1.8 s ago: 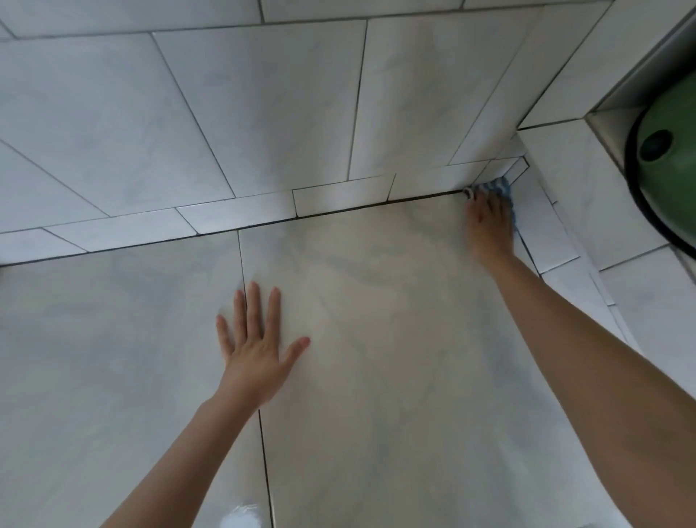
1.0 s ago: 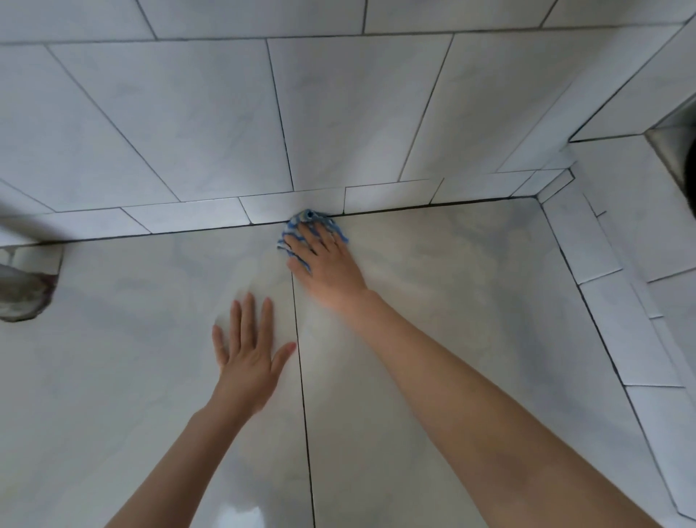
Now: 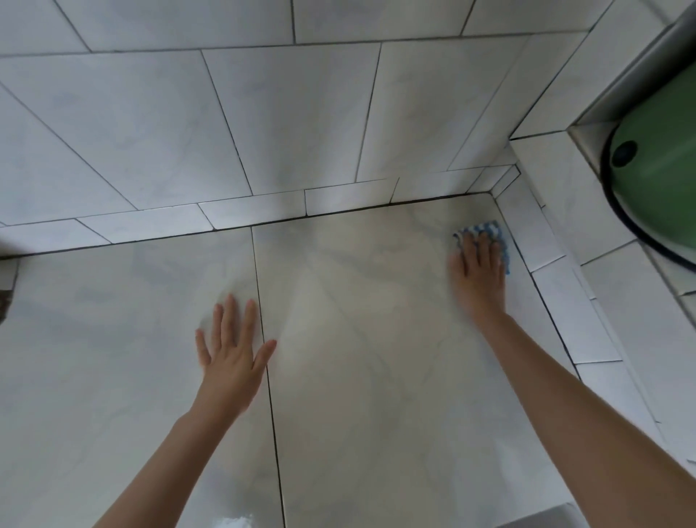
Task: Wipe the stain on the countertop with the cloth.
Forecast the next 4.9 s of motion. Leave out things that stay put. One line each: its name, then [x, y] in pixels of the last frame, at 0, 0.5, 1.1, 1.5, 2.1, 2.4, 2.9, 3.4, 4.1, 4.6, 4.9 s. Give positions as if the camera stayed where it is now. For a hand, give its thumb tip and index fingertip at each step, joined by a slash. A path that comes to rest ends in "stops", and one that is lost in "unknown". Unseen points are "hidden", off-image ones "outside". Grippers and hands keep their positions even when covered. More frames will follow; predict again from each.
blue and white zigzag cloth: [483, 240] [430, 273] [384, 330] [523, 343] [384, 425] [567, 399] [397, 475] [608, 449] outside [602, 453] [596, 439]
left hand: [274, 339]/[245, 297] [282, 341]/[261, 303] [283, 365]/[269, 325] [282, 390]/[266, 345] [286, 427]/[274, 379] [290, 444]/[276, 395] [288, 454]/[279, 404] [291, 473]/[282, 421] [256, 521]/[253, 462] [265, 498]/[258, 441] [277, 463]/[272, 414]
right hand: [458, 255]/[469, 233] [413, 298]/[414, 275] [360, 367]/[361, 334] [509, 366]/[509, 340] [373, 462]/[368, 419] [548, 424]/[550, 387] outside/[370, 478] [593, 486]/[593, 438] outside/[361, 525] [588, 502]/[582, 450] [565, 454]/[571, 422]

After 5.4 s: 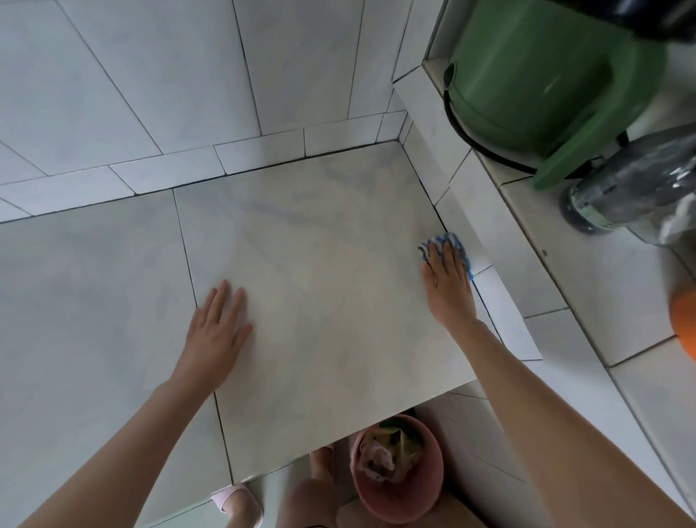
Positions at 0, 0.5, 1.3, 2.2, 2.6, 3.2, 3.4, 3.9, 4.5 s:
blue and white zigzag cloth: [447, 250] [408, 177] [318, 181] [240, 355] [277, 380] [199, 373] [177, 326] [90, 358] outside
left hand: [247, 322]/[236, 286] [251, 293]/[236, 263] [219, 297]/[203, 267] [155, 383]/[147, 348] [78, 458]/[80, 417] outside outside outside outside
right hand: [424, 264]/[435, 242] [393, 189]/[397, 170] [306, 205]/[306, 196] [228, 391]/[221, 362] [256, 422]/[261, 384] [181, 406]/[192, 370] [143, 352]/[175, 329] [86, 385]/[77, 354] outside

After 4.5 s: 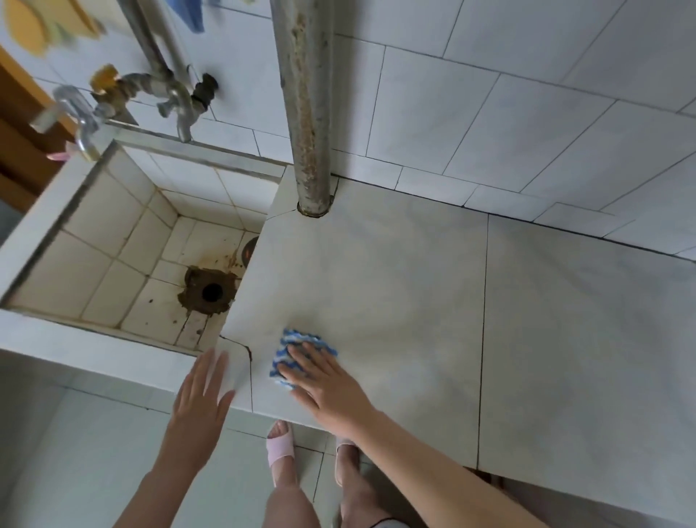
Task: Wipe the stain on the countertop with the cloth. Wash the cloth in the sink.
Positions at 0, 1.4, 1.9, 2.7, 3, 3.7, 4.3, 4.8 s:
blue and white zigzag cloth: [300, 354] [140, 338] [137, 275] [100, 214] [99, 196] [112, 189] [114, 193] [115, 202]
chrome faucet lever handle: [51, 113] [51, 113] [51, 113] [51, 113] [55, 110] [83, 116] [115, 135] [115, 135]
left hand: [235, 384]/[227, 355] [77, 355]/[84, 324] [103, 266]/[111, 257] [75, 207]/[88, 209] [78, 188]/[87, 187] [90, 177]/[106, 175] [94, 177]/[109, 176] [107, 185]/[119, 179]
right hand: [296, 382]/[285, 363] [149, 333]/[140, 319] [143, 267]/[139, 268] [64, 130]/[81, 117] [7, 124]/[61, 90] [62, 130]/[73, 84] [119, 183]/[129, 190] [113, 175]/[125, 169]

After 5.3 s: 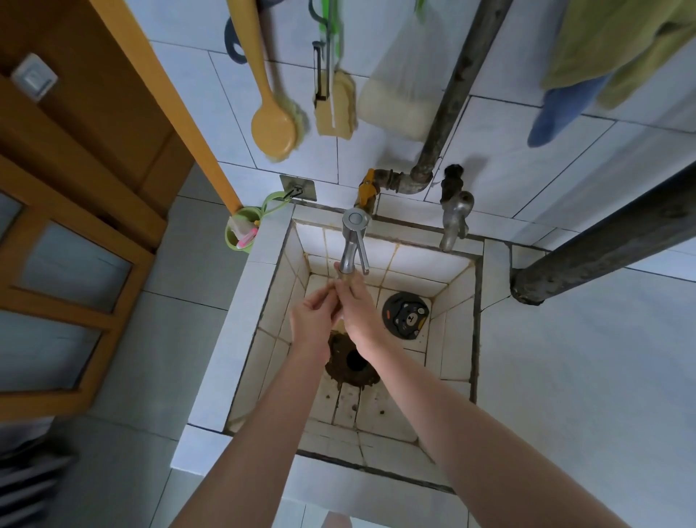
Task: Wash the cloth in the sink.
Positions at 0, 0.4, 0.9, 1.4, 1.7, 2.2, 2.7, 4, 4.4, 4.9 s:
blue and white zigzag cloth: [340, 309] [338, 307] [341, 305] [343, 310] [346, 299] [356, 296] [345, 297] [341, 291] [342, 294] [350, 295]
right hand: [338, 279]/[335, 265] [341, 283]/[335, 268] [339, 285]/[329, 285] [344, 282]/[337, 274] [344, 279]/[354, 273] [352, 288]/[359, 285] [337, 287]/[347, 279] [337, 280]/[331, 272] [347, 270]/[337, 275] [356, 272]/[344, 276]

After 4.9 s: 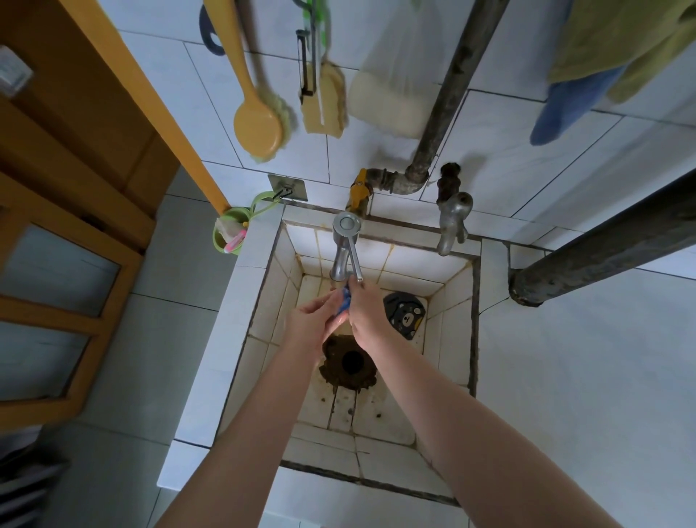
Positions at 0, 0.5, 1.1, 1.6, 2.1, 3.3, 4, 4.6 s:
blue and white zigzag cloth: [344, 300] [342, 303] [332, 305] [333, 308] [314, 300] [330, 304] [329, 309] [327, 299]
left hand: [341, 297]/[344, 294] [335, 296]/[336, 291] [311, 290]/[322, 290] [320, 289]/[320, 287] [305, 283]/[308, 284] [306, 284]/[322, 287] [316, 308]/[322, 299] [324, 306]/[325, 293]
right hand: [349, 276]/[337, 281] [350, 277]/[339, 283] [347, 296]/[346, 288] [343, 303]/[343, 296] [329, 304]/[330, 293] [341, 287]/[328, 299] [351, 281]/[337, 283] [345, 281]/[337, 290]

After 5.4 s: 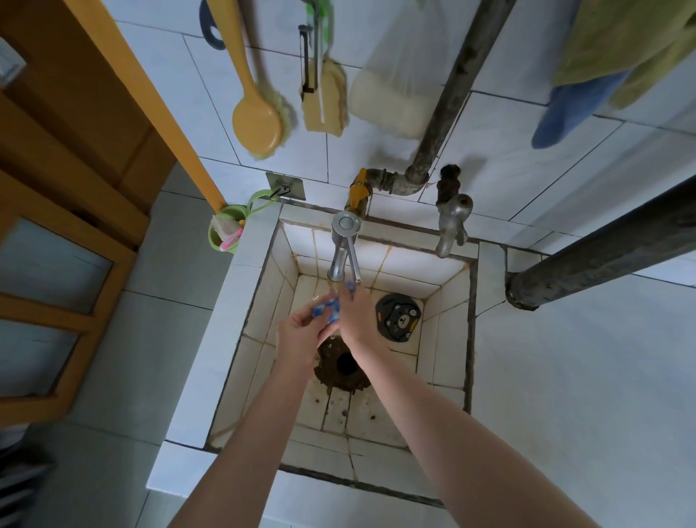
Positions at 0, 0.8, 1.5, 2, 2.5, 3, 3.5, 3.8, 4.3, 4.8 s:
blue and white zigzag cloth: [328, 310] [332, 304] [332, 305] [323, 303] [344, 303] [332, 308] [326, 301] [334, 307] [332, 305] [325, 309]
left hand: [329, 310]/[332, 296] [323, 300]/[330, 287] [334, 305]/[331, 292] [323, 300]/[316, 289] [325, 293]/[331, 291] [331, 311]/[333, 299] [321, 303]/[324, 294] [329, 300]/[326, 293] [314, 306]/[320, 295] [305, 304]/[306, 299]
right hand: [339, 281]/[332, 292] [327, 295]/[318, 296] [338, 286]/[328, 292] [328, 297]/[330, 288] [353, 293]/[351, 297] [332, 292]/[323, 290] [323, 295]/[309, 294] [337, 287]/[327, 292] [346, 287]/[347, 287] [328, 294]/[335, 296]

